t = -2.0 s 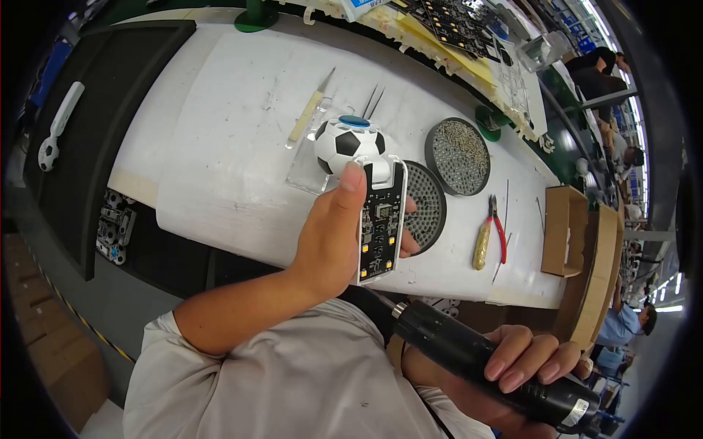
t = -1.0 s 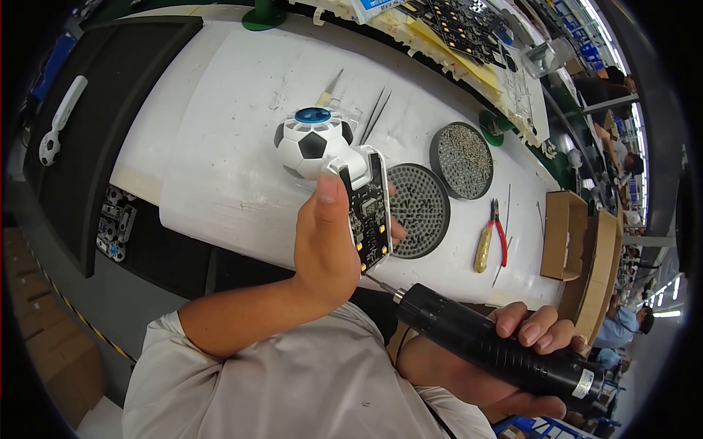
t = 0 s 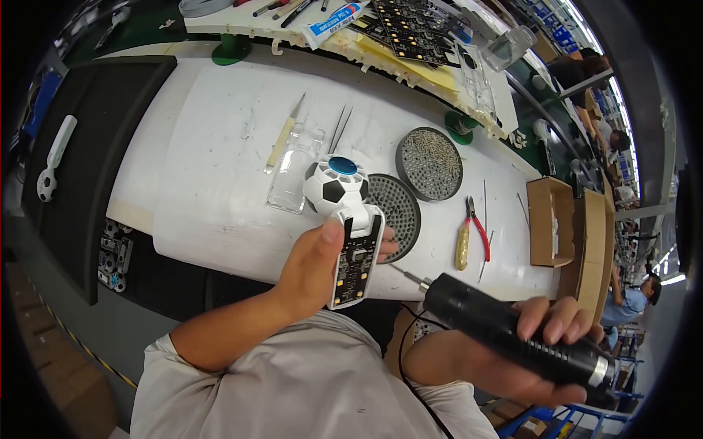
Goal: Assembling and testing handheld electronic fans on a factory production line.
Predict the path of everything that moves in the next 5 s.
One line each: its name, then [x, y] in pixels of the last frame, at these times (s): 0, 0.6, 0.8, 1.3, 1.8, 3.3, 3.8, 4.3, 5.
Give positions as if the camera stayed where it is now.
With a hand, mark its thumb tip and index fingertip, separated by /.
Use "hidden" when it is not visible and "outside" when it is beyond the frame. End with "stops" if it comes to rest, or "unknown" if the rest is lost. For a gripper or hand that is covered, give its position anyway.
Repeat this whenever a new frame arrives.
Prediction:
black electric screwdriver: [511, 330] [486, 350] [489, 349] [491, 351] [490, 355] [511, 225] stops
black circuit board: [356, 263] [367, 280] [368, 282] [369, 282] [368, 275] [304, 256] [295, 265] [306, 272] [320, 280]
soccer-ball fan head: [336, 184] [345, 200] [346, 201] [344, 201] [330, 198] [306, 178] [289, 183] [295, 199] [285, 217]
white fan handle with blue battery: [358, 260] [370, 275] [371, 277] [371, 278] [370, 271] [304, 252] [292, 254] [303, 267] [315, 273]
white plastic hinge bracket: [357, 218] [369, 232] [370, 234] [370, 233] [361, 228] [304, 218] [292, 233] [304, 253] [319, 257]
left hand: [330, 218]/[383, 224] [338, 231]/[392, 246] [339, 235]/[394, 247] [341, 232]/[391, 249] [334, 240]/[380, 250] [302, 232]/[301, 204] [284, 258]/[316, 243] [294, 278]/[335, 268] [298, 291]/[318, 264]
right hand: [577, 406]/[596, 321] [558, 438]/[604, 356] [561, 438]/[608, 354] outside/[608, 357] outside/[584, 352] [523, 260]/[514, 248] [314, 259]/[324, 209] [325, 272]/[342, 219] [320, 296]/[353, 234]

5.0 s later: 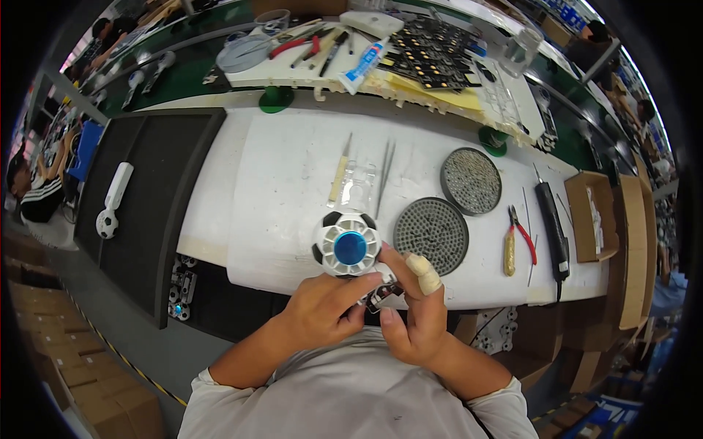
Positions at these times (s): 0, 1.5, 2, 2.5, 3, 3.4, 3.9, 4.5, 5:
red and yellow wire cutters: [516, 237] [497, 280] [393, 327] [389, 332] [389, 335] [399, 328] [386, 329] stops
black circuit board: [381, 294] [352, 290] [343, 301] [349, 313] [350, 321] [342, 323] [351, 324] [355, 327] [362, 319]
soccer-ball fan head: [347, 244] [364, 208] [357, 218] [366, 228] [370, 237] [360, 238] [356, 236] [363, 239] [346, 232]
white fan handle with blue battery: [377, 289] [368, 278] [361, 279] [365, 291] [366, 299] [359, 298] [365, 293] [369, 296] [366, 286]
white plastic hinge bracket: [379, 274] [364, 256] [366, 267] [371, 279] [373, 287] [363, 288] [367, 284] [369, 287] [365, 277]
left hand: [361, 307]/[379, 280] [385, 301]/[360, 239] [370, 298]/[356, 262] [371, 303]/[368, 272] [370, 312]/[373, 283] [364, 309]/[368, 297] [367, 309]/[367, 291] [370, 316]/[376, 295] [376, 302]/[371, 287]
right hand: [381, 308]/[406, 252] [539, 296]/[495, 266] [429, 350]/[383, 319] [411, 371]/[381, 319] [410, 374]/[382, 322] [418, 358]/[398, 312] [402, 370]/[385, 318] [410, 366]/[389, 319] [399, 369]/[387, 321]

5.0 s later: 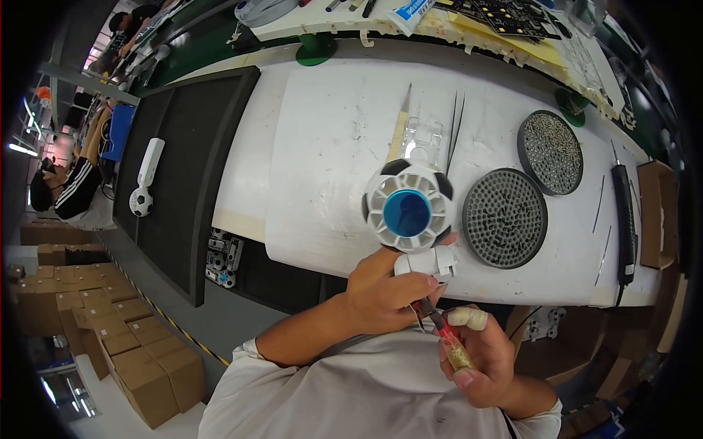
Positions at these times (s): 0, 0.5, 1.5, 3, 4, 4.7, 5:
black electric screwdriver: [625, 222] [625, 222] [625, 222] [625, 222] [629, 209] [547, 296] [588, 400]
red and yellow wire cutters: [448, 336] [444, 335] [443, 337] [591, 226] stops
black circuit board: [418, 314] [402, 310] [406, 317] [303, 182] [296, 169] stops
soccer-ball fan head: [409, 206] [393, 200] [408, 210] [455, 191] [425, 221] [396, 233] [511, 254]
white fan handle with blue battery: [427, 274] [413, 267] [422, 278] [481, 270] [433, 293] [451, 337] [492, 370]
white plastic hinge bracket: [427, 263] [413, 256] [424, 268] [472, 226] [435, 281] [447, 314] [500, 338]
left hand: [436, 293]/[434, 278] [428, 288]/[418, 277] [427, 295]/[422, 285] [333, 195]/[292, 131] [437, 299]/[447, 258] [499, 335]/[506, 289] [512, 384]/[529, 349]
right hand: [450, 379]/[446, 318] [453, 385]/[448, 318] [448, 375]/[444, 317] [454, 302]/[490, 238] [626, 246]/[640, 221] [467, 359]/[490, 331] [565, 435]/[638, 345]

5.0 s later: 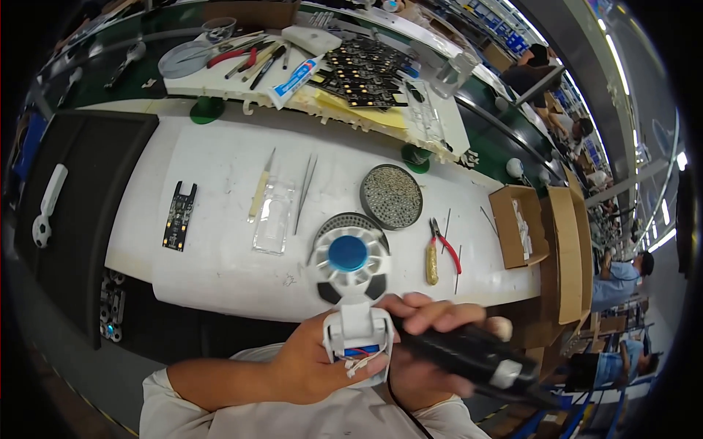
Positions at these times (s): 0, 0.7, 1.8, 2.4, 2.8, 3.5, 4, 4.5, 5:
black electric screwdriver: [456, 349] [421, 382] [422, 359] [429, 366] [440, 379] [485, 224] [503, 246] [484, 249] [480, 244]
soccer-ball fan head: [349, 264] [323, 257] [325, 261] [331, 266] [332, 266] [396, 153] [401, 164] [398, 173] [391, 174]
white fan handle with blue battery: [360, 353] [334, 334] [347, 321] [349, 331] [349, 330] [399, 219] [396, 224] [395, 236] [397, 237]
white plastic hinge bracket: [357, 327] [337, 295] [353, 293] [355, 296] [353, 296] [415, 178] [412, 191] [411, 200] [411, 200]
left hand: [382, 360]/[387, 333] [343, 318]/[355, 321] [358, 324]/[363, 318] [359, 325]/[367, 323] [358, 327]/[370, 320] [412, 203]/[414, 198] [412, 210]/[414, 217] [410, 222]/[418, 220] [407, 227]/[411, 227]
right hand: [457, 384]/[491, 304] outside/[540, 409] [451, 438]/[529, 378] [448, 434]/[532, 386] outside/[532, 404] [546, 235]/[525, 200] [564, 328]/[563, 246] [536, 342]/[554, 251] [531, 343]/[539, 250]

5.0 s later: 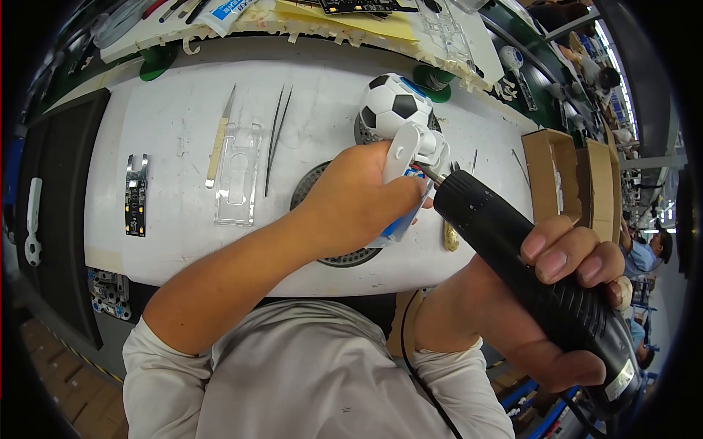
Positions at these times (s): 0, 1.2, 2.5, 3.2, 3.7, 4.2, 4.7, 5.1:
black electric screwdriver: [538, 269] [568, 267] [563, 281] [556, 301] [531, 294] [551, 283] [559, 219] [502, 180]
soccer-ball fan head: [395, 106] [385, 82] [393, 90] [399, 88] [399, 100] [355, 71] [353, 59] [467, 167]
white fan handle with blue battery: [404, 198] [392, 180] [400, 185] [400, 186] [411, 197] [381, 169] [365, 155] [406, 261]
white plastic hinge bracket: [426, 146] [405, 123] [417, 136] [418, 138] [428, 146] [383, 104] [365, 82] [436, 221]
left hand: [419, 186]/[426, 182] [413, 163]/[419, 140] [416, 178]/[420, 154] [417, 176]/[428, 147] [439, 193]/[428, 173] [405, 141]/[418, 138] [388, 119]/[405, 109] [419, 294]/[438, 269]
right hand: [555, 422]/[614, 288] [596, 396]/[629, 291] [556, 432]/[621, 323] outside/[620, 340] outside/[603, 341] [561, 435]/[614, 317] [607, 280]/[595, 218] [527, 218]/[512, 199]

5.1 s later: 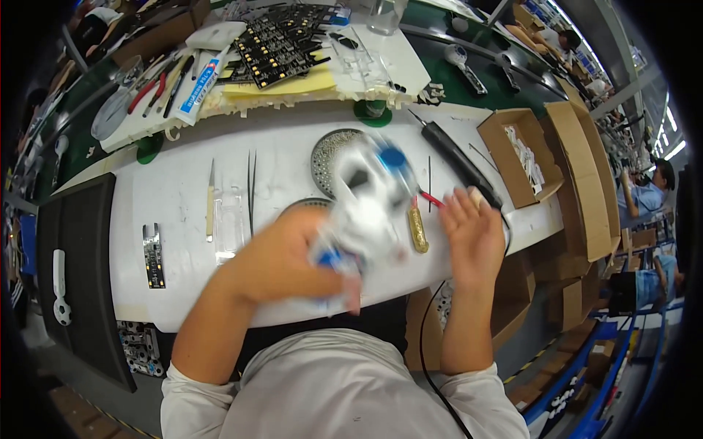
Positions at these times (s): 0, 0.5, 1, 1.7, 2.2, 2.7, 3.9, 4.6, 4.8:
soccer-ball fan head: [373, 176] [361, 286] [346, 291] [338, 330] [306, 327] [279, 314] [512, 279] [456, 321] hidden
white fan handle with blue battery: [338, 259] [295, 326] [230, 301] [217, 294] stops
white plastic hinge bracket: [360, 225] [327, 307] [310, 311] [301, 348] [255, 369] [232, 331] [266, 375] [293, 318] [291, 314]
left hand: [358, 284]/[378, 263] [303, 342]/[289, 301] [241, 320]/[223, 282] [311, 359]/[292, 329] [269, 376]/[237, 347] [237, 338]/[224, 311] [275, 389]/[258, 356] [296, 331]/[293, 295] [295, 328]/[289, 292]
right hand: [489, 201]/[471, 189] [351, 274]/[353, 255] [340, 278]/[346, 254] [326, 337]/[336, 307] [299, 336]/[299, 299] [271, 321]/[251, 283] [550, 279]/[536, 242] [453, 318]/[460, 317] [442, 325]/[448, 322]

